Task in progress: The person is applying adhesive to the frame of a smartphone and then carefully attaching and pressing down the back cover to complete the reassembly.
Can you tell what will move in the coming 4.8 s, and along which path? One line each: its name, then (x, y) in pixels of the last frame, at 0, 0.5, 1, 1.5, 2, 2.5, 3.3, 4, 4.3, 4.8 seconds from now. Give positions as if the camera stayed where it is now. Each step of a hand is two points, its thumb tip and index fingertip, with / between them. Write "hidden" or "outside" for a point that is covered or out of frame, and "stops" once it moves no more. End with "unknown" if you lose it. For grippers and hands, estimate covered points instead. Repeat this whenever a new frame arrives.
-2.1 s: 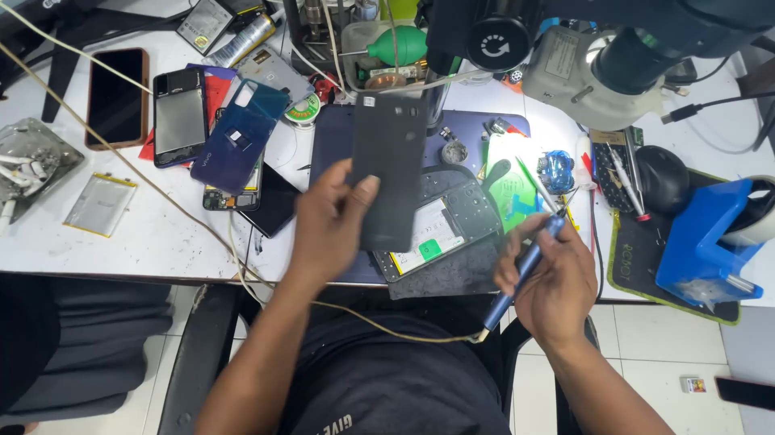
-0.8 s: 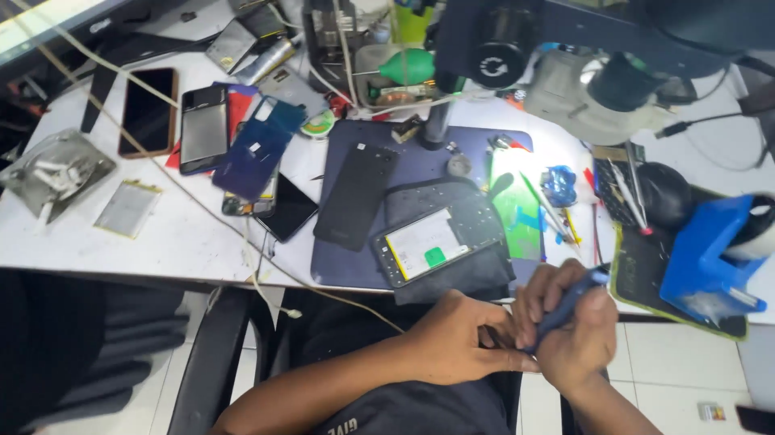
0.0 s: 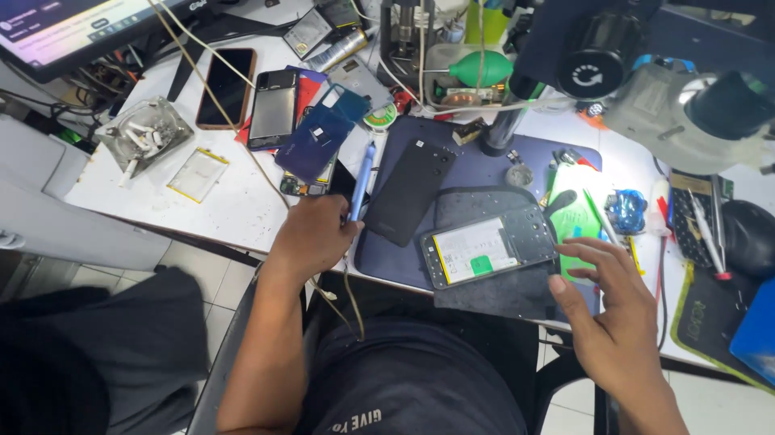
silver adhesive tube: (339, 51) (347, 46) (383, 79) (474, 163) (609, 236) (595, 251) (610, 265) (759, 302) (697, 273) (635, 279)
small white tube cap: hidden hidden hidden (396, 187) (495, 254) (503, 265) (516, 294) (513, 296) (469, 175) (471, 173)
left hand: (360, 222)/(345, 223) (346, 60)/(341, 44) (318, 24)/(323, 24) (452, 195)/(430, 169) (485, 259)/(488, 251) (515, 282)/(504, 257) (526, 288)/(505, 338) (505, 290)/(504, 297) (475, 183)/(470, 162) (497, 274)/(473, 223)
right hand: (557, 277)/(557, 251) (563, 255)/(559, 258) (587, 253)/(579, 255) (530, 283)/(529, 236) (666, 246)/(655, 230) (633, 251)/(622, 236) (657, 263)/(610, 242) outside (747, 264)/(668, 269) (594, 266)/(590, 265)

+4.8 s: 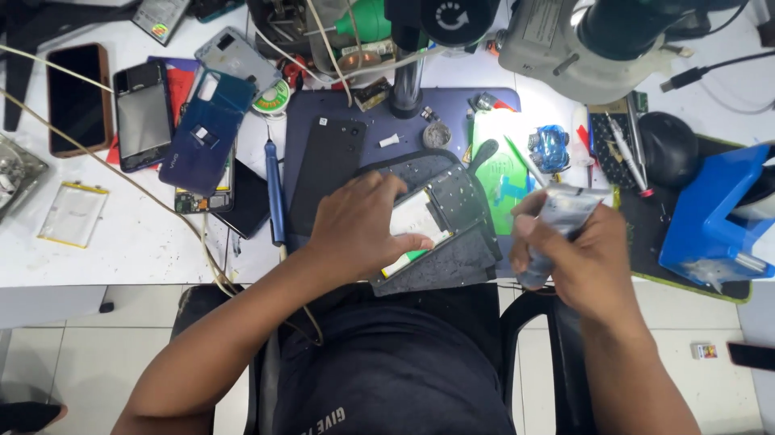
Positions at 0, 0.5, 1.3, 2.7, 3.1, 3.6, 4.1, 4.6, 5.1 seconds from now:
silver adhesive tube: (555, 230) (585, 219) (557, 204) (598, 268) (595, 267) (595, 263) (594, 269) (596, 262) (602, 258)
open smartphone with exposed battery: (424, 219) (416, 212) (405, 258) (523, 258) stops
left hand: (433, 244)/(401, 195) (410, 238)/(422, 184) (409, 177)/(466, 189) (545, 189)/(579, 210) (546, 192)/(575, 212) (544, 189)/(575, 210) (543, 191)/(571, 211) stops
right hand: (520, 220)/(517, 218) (606, 192)/(577, 201) (588, 170)/(543, 175) (707, 240)/(612, 272) (700, 241)/(606, 273) (704, 236)/(609, 264) (696, 239)/(602, 275) (702, 234)/(606, 263) (707, 233)/(614, 256)

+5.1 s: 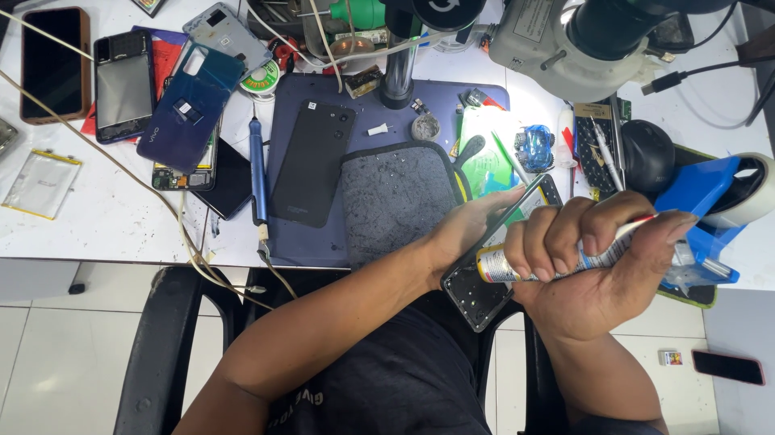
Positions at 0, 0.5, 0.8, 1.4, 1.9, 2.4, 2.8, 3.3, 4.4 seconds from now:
silver adhesive tube: (579, 250) (578, 251) (575, 254) (579, 248) (583, 247) (585, 244) (590, 240) (592, 238) (597, 229)
open smartphone with exposed battery: (504, 251) (503, 252) (503, 253) (500, 253) (498, 254) (496, 254) (495, 255) (493, 255) (489, 257)
right hand: (679, 227)/(591, 249) (677, 228)/(589, 250) (673, 227)/(586, 251) (680, 225)/(591, 247) (681, 224)/(594, 244) (682, 220)/(597, 241) (692, 221)/(604, 235) (694, 215)/(603, 231) (698, 204)/(609, 222)

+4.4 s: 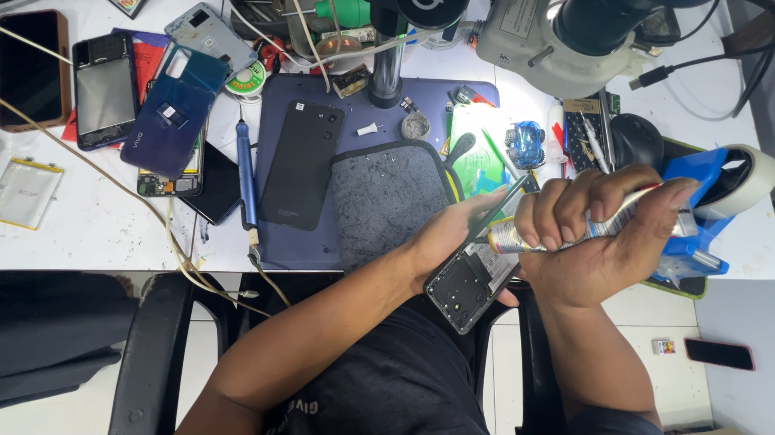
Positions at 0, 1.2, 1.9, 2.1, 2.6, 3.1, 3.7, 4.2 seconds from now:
silver adhesive tube: (587, 225) (599, 211) (606, 202) (608, 200) (616, 197) (625, 190) (630, 186) (638, 182)
left hand: (510, 187)/(537, 218) (504, 194)/(537, 213) (500, 194)/(543, 228) (499, 194)/(543, 229) (497, 195)/(543, 236) (495, 198)/(543, 235) (495, 198)/(545, 232) (496, 201)/(545, 228)
right hand: (687, 198)/(599, 217) (702, 180)/(609, 204) (708, 170)/(615, 194) (712, 165)/(618, 192) (718, 160)/(626, 186) (728, 152)/(634, 181) (737, 149)/(639, 175) (751, 144)/(651, 171)

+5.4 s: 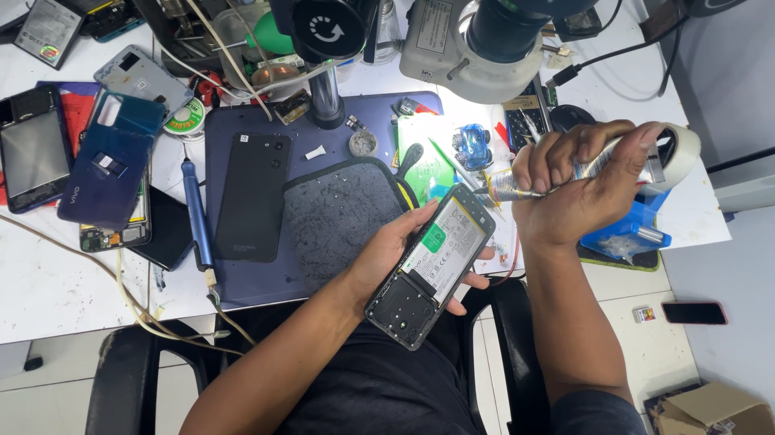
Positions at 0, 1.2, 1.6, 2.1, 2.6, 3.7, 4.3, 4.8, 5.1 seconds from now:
silver adhesive tube: (572, 173) (566, 173) (565, 172) (563, 174) (562, 174) (484, 218) (470, 276) (617, 238) (480, 233)
open smartphone with exposed battery: (430, 267) (415, 257) (411, 253) (404, 249) (403, 249) (391, 230) (396, 257) (402, 252) (431, 225)
left hand: (436, 200)/(491, 223) (416, 191)/(473, 211) (409, 188)/(468, 208) (402, 184)/(461, 203) (401, 182)/(461, 205) (364, 172)/(436, 203) (311, 215)/(350, 204) (381, 215)/(443, 239) (409, 194)/(453, 231)
right hand: (656, 131)/(580, 162) (648, 132)/(575, 163) (646, 132)/(574, 163) (642, 131)/(573, 163) (639, 132)/(570, 164) (450, 241)/(425, 230) (420, 316)/(438, 223) (598, 250)/(560, 212) (564, 182)/(490, 226)

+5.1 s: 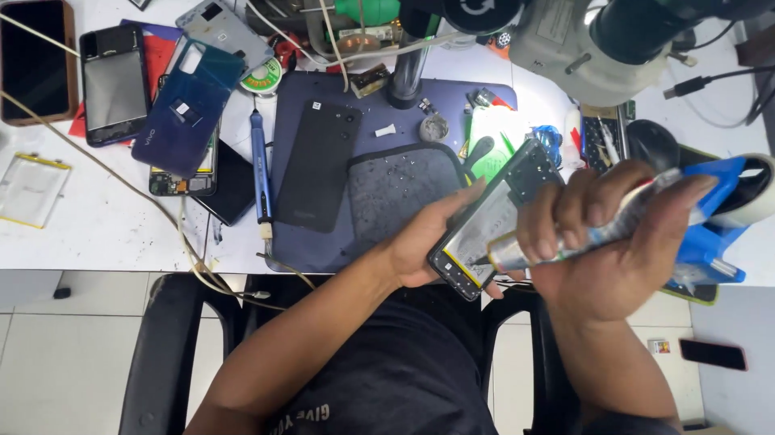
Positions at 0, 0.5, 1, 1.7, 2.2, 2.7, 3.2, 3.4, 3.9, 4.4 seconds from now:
silver adhesive tube: (584, 231) (570, 229) (569, 224) (585, 218) (597, 213) (608, 208) (621, 203) (629, 201) (642, 197) (659, 192)
open smartphone with exposed battery: (499, 217) (511, 225) (510, 225) (509, 225) (509, 227) (509, 228) (508, 231) (508, 234) stops
left hand: (481, 182)/(521, 226) (504, 189)/(517, 232) (503, 188)/(517, 232) (505, 190)/(530, 232) (499, 189)/(533, 227) (502, 195)/(542, 222) (500, 196)/(550, 225) (501, 196)/(551, 228) (502, 203)/(553, 233) (503, 205)/(554, 228)
right hand: (704, 190)/(595, 226) (665, 198)/(577, 234) (665, 190)/(579, 224) (684, 185)/(596, 213) (695, 178)/(606, 209) (710, 178)/(615, 205) (726, 170)/(632, 196) (733, 172)/(636, 195) (758, 172)/(651, 192) outside/(671, 184)

